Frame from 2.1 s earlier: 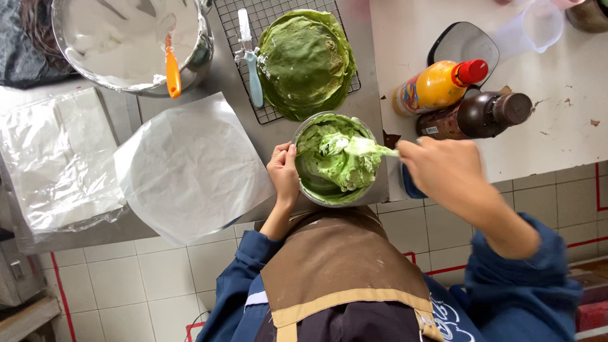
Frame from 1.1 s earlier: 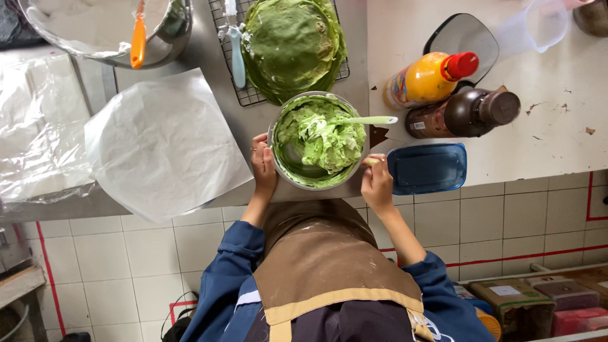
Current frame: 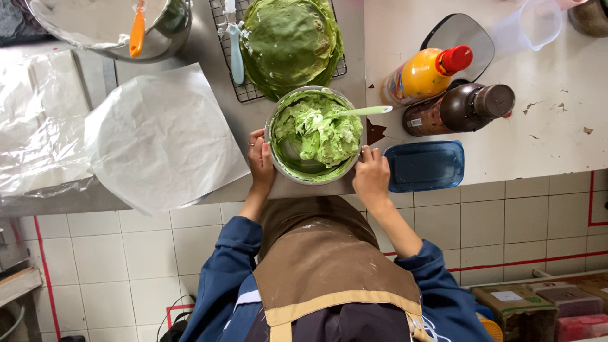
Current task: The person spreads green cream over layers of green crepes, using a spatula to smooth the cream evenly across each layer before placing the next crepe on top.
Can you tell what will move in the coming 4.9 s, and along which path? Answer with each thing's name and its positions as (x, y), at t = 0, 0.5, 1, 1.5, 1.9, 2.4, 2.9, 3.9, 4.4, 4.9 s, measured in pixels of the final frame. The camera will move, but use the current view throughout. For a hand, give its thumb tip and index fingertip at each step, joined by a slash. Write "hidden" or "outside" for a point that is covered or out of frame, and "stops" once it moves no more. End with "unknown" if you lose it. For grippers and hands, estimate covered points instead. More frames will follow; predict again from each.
white parchment paper sheet: (165, 138) (165, 138) (165, 138) (159, 141) (165, 143) (170, 139) (166, 137) (136, 126) (110, 129) (104, 136)
green crepe: (289, 39) (289, 39) (289, 39) (289, 39) (289, 39) (289, 39) (284, 34) (258, 3) (153, 67) (171, 130)
left hand: (266, 143)/(272, 142) (266, 137)/(267, 139) (213, 200)/(206, 200) (68, 159)/(63, 152) (71, 142)/(78, 136) (71, 137)/(86, 131) (75, 134)/(90, 130) (88, 151)/(70, 120) (67, 163)/(63, 129) (85, 143)/(80, 120)
right hand: (362, 170)/(360, 168) (353, 189)/(355, 186) (247, 199)/(249, 195) (181, 127)/(197, 97) (190, 144)/(209, 118) (237, 24)/(234, 8) (288, 8)/outside outside (36, 1)/outside (158, 126)/(155, 90)

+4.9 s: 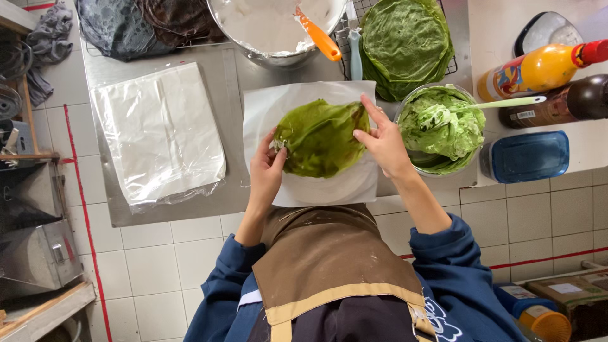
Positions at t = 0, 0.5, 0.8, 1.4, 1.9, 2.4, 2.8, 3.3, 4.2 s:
left hand: (284, 150)/(276, 129) (276, 151)/(273, 137) (278, 158)/(276, 139) (308, 190)/(305, 184) (311, 191)/(310, 189) (312, 196)/(310, 192) (287, 138)/(286, 136) (292, 120)/(286, 117) (290, 130)/(291, 104)
right hand: (357, 133)/(361, 99) (354, 154)/(357, 117) (363, 152)/(360, 117) (339, 184)/(336, 176) (345, 180)/(344, 179) (342, 190)/(338, 182) (369, 147)/(377, 142) (367, 142)/(372, 141) (340, 164)/(359, 129)

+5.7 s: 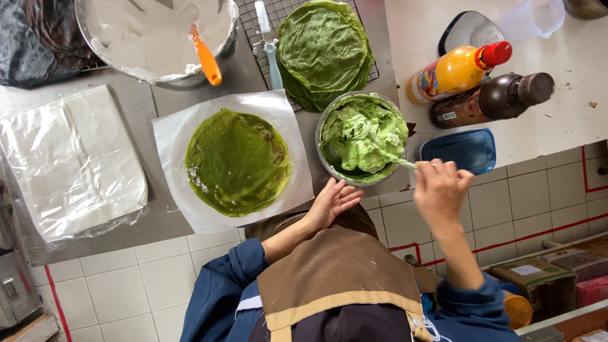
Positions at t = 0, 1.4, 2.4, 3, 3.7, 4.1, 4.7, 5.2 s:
light green spatula: (394, 160) (266, 172) (270, 191) (277, 184) (257, 193) (269, 184) (280, 177) (268, 163)
left hand: (340, 181)/(348, 176) (175, 196)/(186, 193) (167, 187)/(181, 183) (167, 193)/(175, 183) (165, 191)/(175, 182) (138, 177)/(152, 164) (174, 199)/(183, 194) (171, 197)/(171, 182)
right hand: (418, 169)/(419, 166) (301, 190)/(301, 185) (303, 207)/(303, 215) (308, 203)/(308, 208) (289, 208)/(291, 212) (305, 203)/(308, 204) (311, 196)/(313, 201) (300, 181)/(300, 189)

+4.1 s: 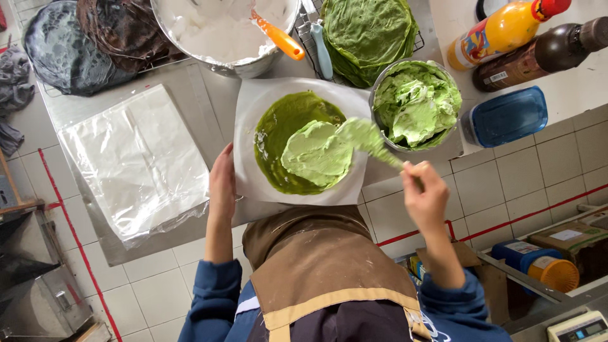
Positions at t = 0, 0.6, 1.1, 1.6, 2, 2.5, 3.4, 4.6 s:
light green spatula: (379, 150) (391, 142) (376, 131) (388, 145) (386, 142) (360, 161) (355, 109) (318, 152)
left hand: (228, 159)/(235, 149) (259, 180)/(264, 176) (261, 178)/(256, 164) (241, 163)/(236, 148) (249, 168)/(237, 150) (251, 172)/(242, 155) (277, 192)/(250, 163) (268, 190)/(242, 162)
right hand: (403, 170)/(407, 170) (410, 162)/(412, 167) (396, 150)/(396, 157) (408, 163)/(410, 174) (404, 161)/(405, 170) (377, 167)/(379, 176) (377, 130)/(378, 133) (340, 150)/(343, 155)

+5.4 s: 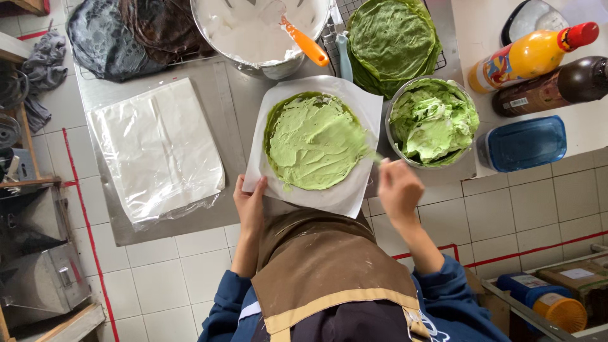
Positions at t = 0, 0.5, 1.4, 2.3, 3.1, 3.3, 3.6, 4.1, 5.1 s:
light green spatula: (368, 151) (348, 162) (345, 190) (375, 162) (367, 145) (365, 142) (349, 128) (320, 140) (306, 138)
left hand: (263, 177)/(258, 181) (283, 186)/(259, 173) (278, 187)/(250, 159) (259, 175)/(252, 168) (251, 161)/(253, 163) (250, 161)/(251, 161) (252, 166)/(249, 161) (263, 172)/(260, 160) (236, 153)/(253, 143)
right hand: (378, 165)/(379, 176) (364, 171)/(367, 170) (363, 201)/(365, 203) (385, 174)/(385, 185) (365, 150)/(367, 155) (375, 143)/(377, 154) (353, 141)/(357, 148) (332, 151)/(334, 154) (330, 157)/(330, 156)

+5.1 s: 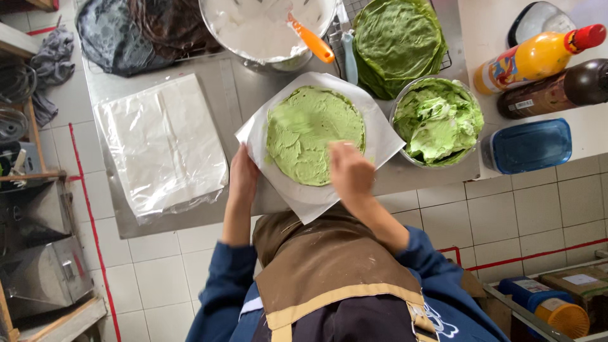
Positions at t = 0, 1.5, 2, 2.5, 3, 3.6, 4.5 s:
light green spatula: (312, 132) (340, 131) (355, 147) (345, 186) (370, 122) (309, 154) (442, 142)
green crepe: (314, 135) (308, 137) (310, 138) (312, 138) (308, 140) (309, 145) (302, 144)
left hand: (241, 146)/(258, 138) (233, 190)/(255, 172) (262, 182)/(269, 177) (277, 188)/(281, 182) (277, 191)/(279, 183) (275, 191)/(278, 182) (270, 194)/(274, 187)
right hand: (334, 151)/(334, 150) (352, 143)/(352, 145) (367, 157)/(371, 166) (355, 197)/(358, 200) (382, 144)/(388, 158) (327, 149)/(329, 155) (455, 164)/(463, 158)

